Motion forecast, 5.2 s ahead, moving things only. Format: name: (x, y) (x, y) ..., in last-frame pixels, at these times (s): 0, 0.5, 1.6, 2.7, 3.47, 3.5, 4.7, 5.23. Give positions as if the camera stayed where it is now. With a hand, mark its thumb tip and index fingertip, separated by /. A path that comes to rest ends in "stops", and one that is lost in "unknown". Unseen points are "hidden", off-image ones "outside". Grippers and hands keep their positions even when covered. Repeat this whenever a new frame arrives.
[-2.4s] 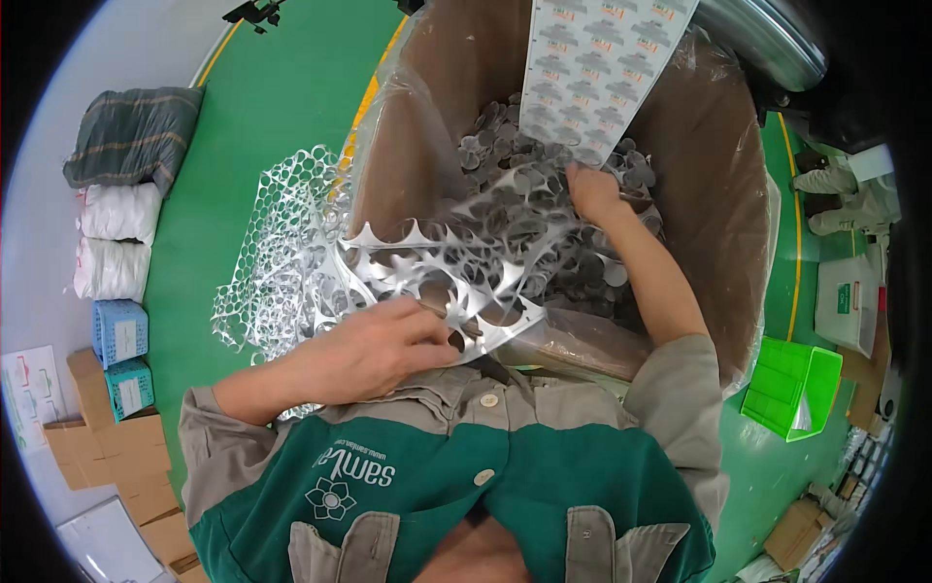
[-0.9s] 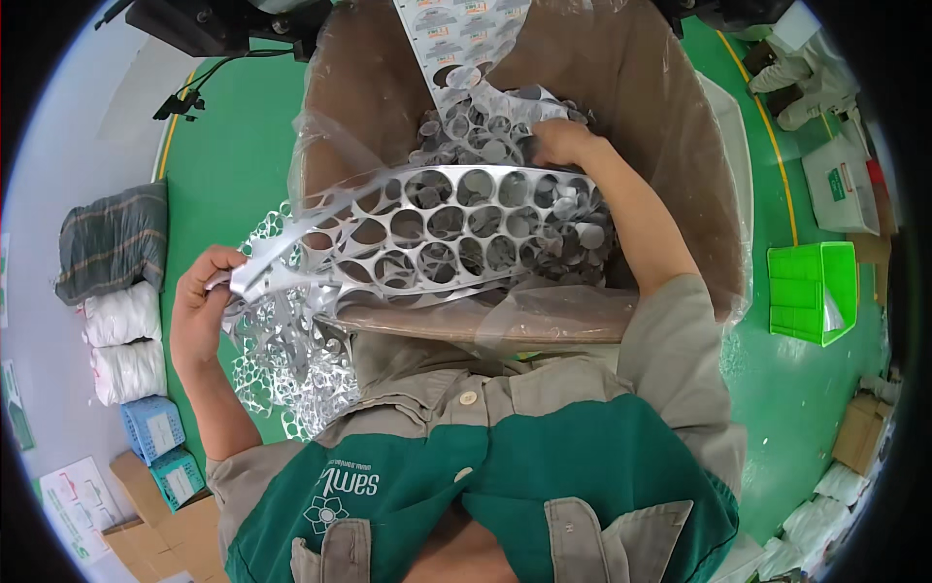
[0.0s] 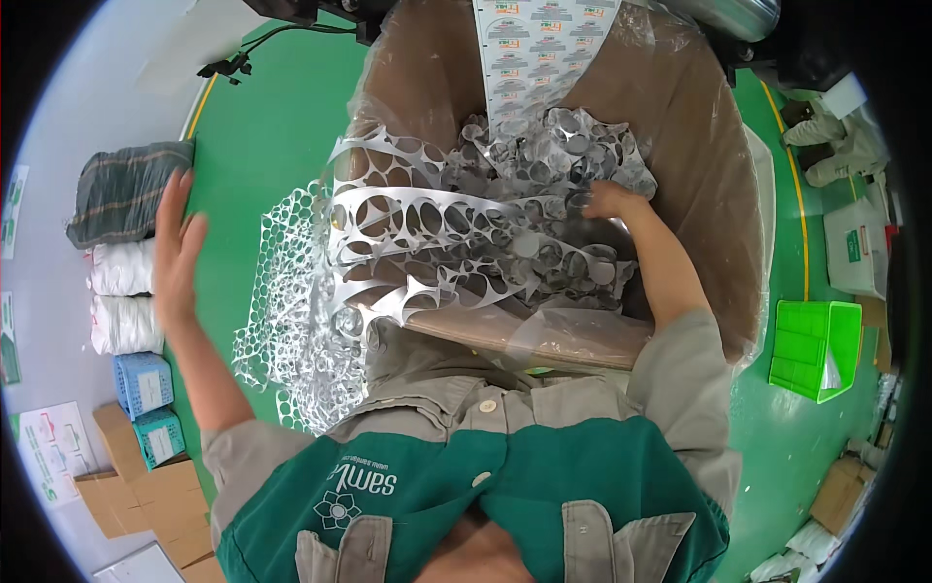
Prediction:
stainless steel bowl: (585, 204) (430, 81) (572, 219) (518, 107) (466, 77) (445, 75) (584, 158) (564, 174)
long perforated foil strip: (430, 226) (460, 246) (403, 206) (448, 195) (444, 244) (446, 249) (444, 250) (387, 265)
left hand: (205, 219)/(179, 175) (316, 272)/(342, 251) (171, 271)/(168, 253) (312, 197)/(328, 167) (286, 263)/(332, 228) (286, 273)/(331, 239) (264, 310)/(300, 289) (153, 350)/(163, 309)
right hand: (587, 211)/(596, 198) (586, 34)/(538, 26) (585, 233)/(591, 219) (532, 98)/(543, 85) (578, 58)/(548, 59) (592, 28)/(542, 32) (566, 143)/(570, 110) (569, 178)/(574, 159)

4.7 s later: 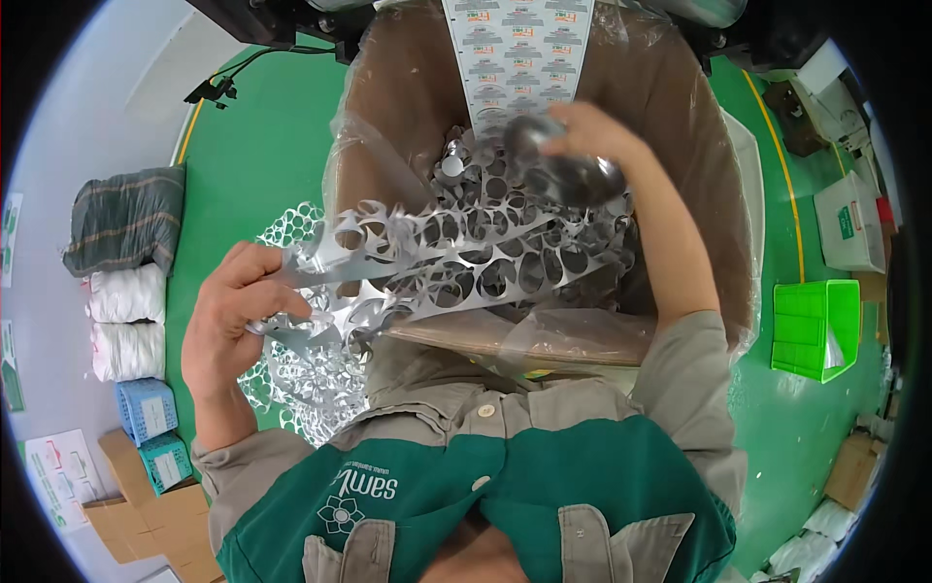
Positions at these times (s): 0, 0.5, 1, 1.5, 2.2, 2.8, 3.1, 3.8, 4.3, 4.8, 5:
stainless steel bowl: (565, 160) (549, 177) (592, 166) (533, 23) (497, 162) (579, 196) (547, 148) (625, 205) (527, 211) (534, 166) (491, 73)
long perforated foil strip: (430, 262) (374, 280) (395, 261) (359, 188) (316, 207) (364, 219) (463, 231) (418, 212) (394, 271) (451, 252) (429, 232)
left hand: (262, 330)/(294, 308) (159, 373)/(166, 333) (273, 260)/(265, 231) (285, 81)/(308, 75) (202, 130)/(228, 120) (154, 278)/(158, 281) (377, 218)/(397, 161) (323, 187)/(328, 164) (228, 287)/(220, 286) (405, 251)/(414, 197) (360, 213)/(369, 173)
right hand: (546, 147)/(548, 114) (554, 181)/(557, 162) (594, 138)/(602, 135) (641, 19)/(604, 6) (550, 132)/(533, 110) (581, 195)/(588, 181) (552, 151)/(562, 127) (579, 204)/(583, 183) (522, 176)/(528, 166) (522, 157)/(533, 129) (585, 31)/(549, 19)

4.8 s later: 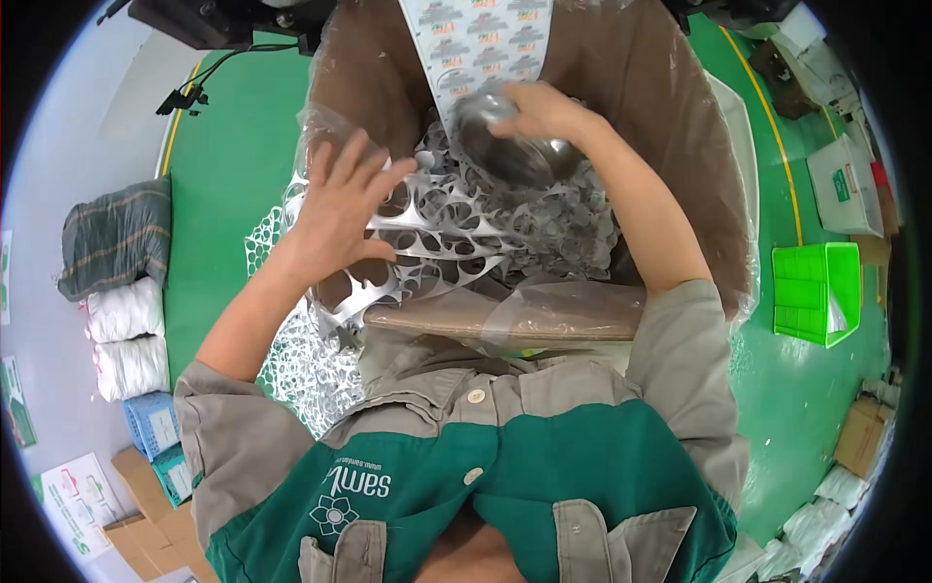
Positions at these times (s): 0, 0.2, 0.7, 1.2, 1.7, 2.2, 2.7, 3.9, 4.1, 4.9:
stainless steel bowl: (513, 138) (451, 44) (579, 167) (414, 157) (440, 117) (555, 173) (499, 173) (564, 195) (522, 120) (484, 122)
long perforated foil strip: (430, 233) (406, 214) (374, 188) (433, 295) (435, 244) (444, 206) (360, 195) (405, 216) (405, 213) (310, 261)
left hand: (382, 236)/(386, 179) (334, 202)/(341, 160) (257, 161)/(263, 129) (357, 368)/(369, 353) (391, 300)/(365, 202) (330, 228)/(373, 193) (166, 250)/(158, 208) (337, 214)/(333, 188) (296, 193)/(305, 180) (273, 293)/(282, 256)
right hand: (500, 130)/(510, 101) outside (559, 177)/(566, 163) (508, 106)/(487, 98) (504, 87)/(476, 70) (546, 187)/(550, 168) (509, 138)/(510, 128) (561, 198)/(568, 174) (510, 115)/(518, 89) (538, 79)/(518, 61)

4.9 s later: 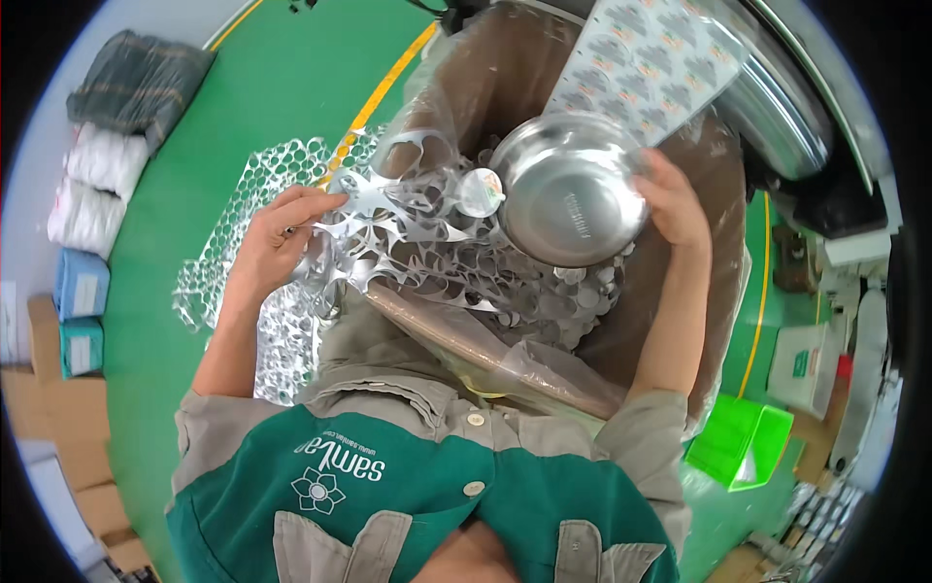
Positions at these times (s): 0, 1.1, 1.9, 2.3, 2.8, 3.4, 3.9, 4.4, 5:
stainless steel bowl: (571, 189) (601, 311) (728, 150) hidden hidden hidden hidden hidden (582, 130)
long perforated foil strip: (408, 233) (298, 243) (397, 242) stops
round printed foil lid: hidden hidden hidden hidden (377, 199) (377, 199) (383, 183) (312, 127) (199, 83)
left hand: (304, 229)/(338, 200) (203, 250)/(236, 239) (323, 299)/(330, 303) (301, 235)/(302, 236) (351, 206)/(349, 205) (388, 223)/(388, 212) (378, 186)/(378, 186) (305, 139)/(310, 133) (185, 103)/(196, 82)
right hand: (637, 186)/(626, 159) (581, 261)/(586, 249) (736, 191)/(708, 158) (597, 270)/(599, 263) (510, 151)/(528, 137) (499, 181)/(523, 168) (479, 172)/(504, 154) (474, 164)/(493, 139) (674, 156)/(650, 121)

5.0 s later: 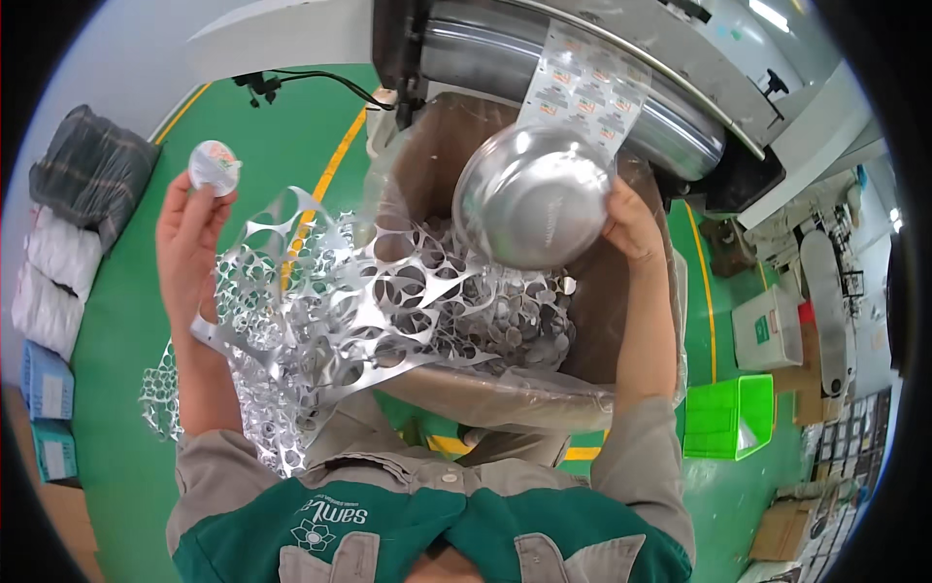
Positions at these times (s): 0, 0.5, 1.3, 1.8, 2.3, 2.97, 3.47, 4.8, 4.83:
stainless steel bowl: (533, 197) (552, 341) (575, 275) (585, 304) (596, 309) (615, 299) (559, 324) (561, 205) (543, 231)
long perforated foil strip: (386, 306) (386, 306) (386, 306) (386, 306) (386, 306) (448, 295) (434, 301) (442, 325) (449, 326)
round printed foil lid: (214, 168) (528, 295) hidden hidden hidden hidden hidden hidden hidden
left hand: (209, 185)/(216, 166) (514, 288)/(528, 255) (409, 429)/(398, 426) (338, 359)/(330, 360) (416, 418)/(431, 423) (528, 312)/(523, 304) (510, 212)/(509, 203) (422, 276)/(428, 274) (424, 276)/(431, 274)
right hand: (608, 200)/(583, 177) (556, 314)/(560, 307) (586, 279)/(597, 275) (601, 308)/(609, 296) (597, 302)/(604, 285) (620, 291)/(629, 283) (586, 307)/(595, 299) (603, 238)/(586, 232) (589, 245)/(576, 243)

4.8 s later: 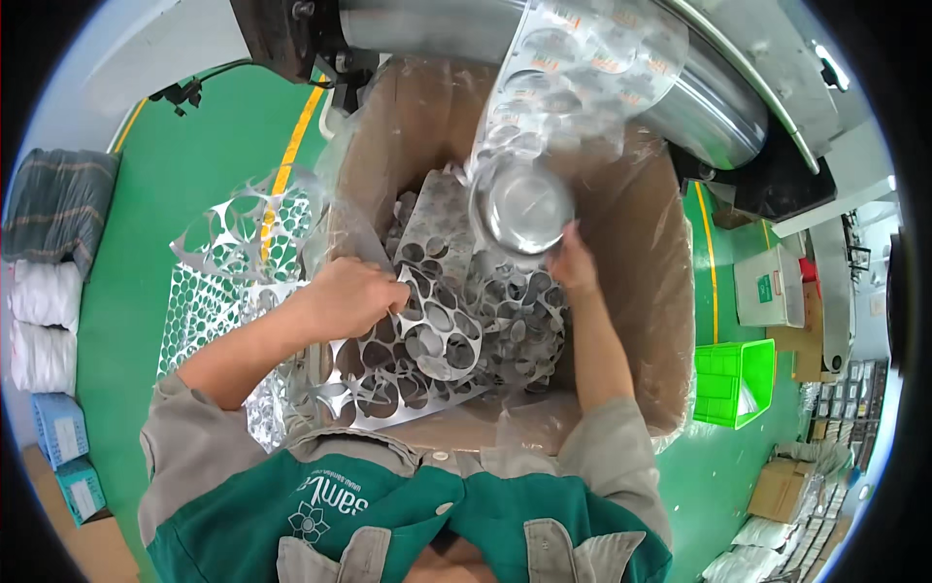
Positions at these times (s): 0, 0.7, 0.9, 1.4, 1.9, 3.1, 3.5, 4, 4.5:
stainless steel bowl: (521, 208) (493, 287) (513, 283) (514, 288) (516, 193) (524, 248) (482, 266) (492, 257) (490, 264)
long perforated foil strip: (422, 332) (404, 342) (407, 332) (412, 272) (408, 334) (393, 334) (353, 304) (395, 333) (411, 323)
left hand: (380, 311)/(388, 307) (350, 337)/(362, 335) (368, 292)/(377, 278) (377, 181)/(380, 167) (364, 291)/(363, 286) (259, 321)/(316, 322) (68, 317)/(63, 285) (324, 247)/(335, 174) (129, 329)/(150, 326)
right hand: (575, 224)/(561, 221) (495, 266)/(514, 243) (518, 291)/(525, 269) (513, 269)/(531, 251) (638, 189)/(600, 164) (530, 228)/(528, 198) (509, 283)/(506, 262) (496, 270)/(507, 244) (493, 245)/(517, 226)

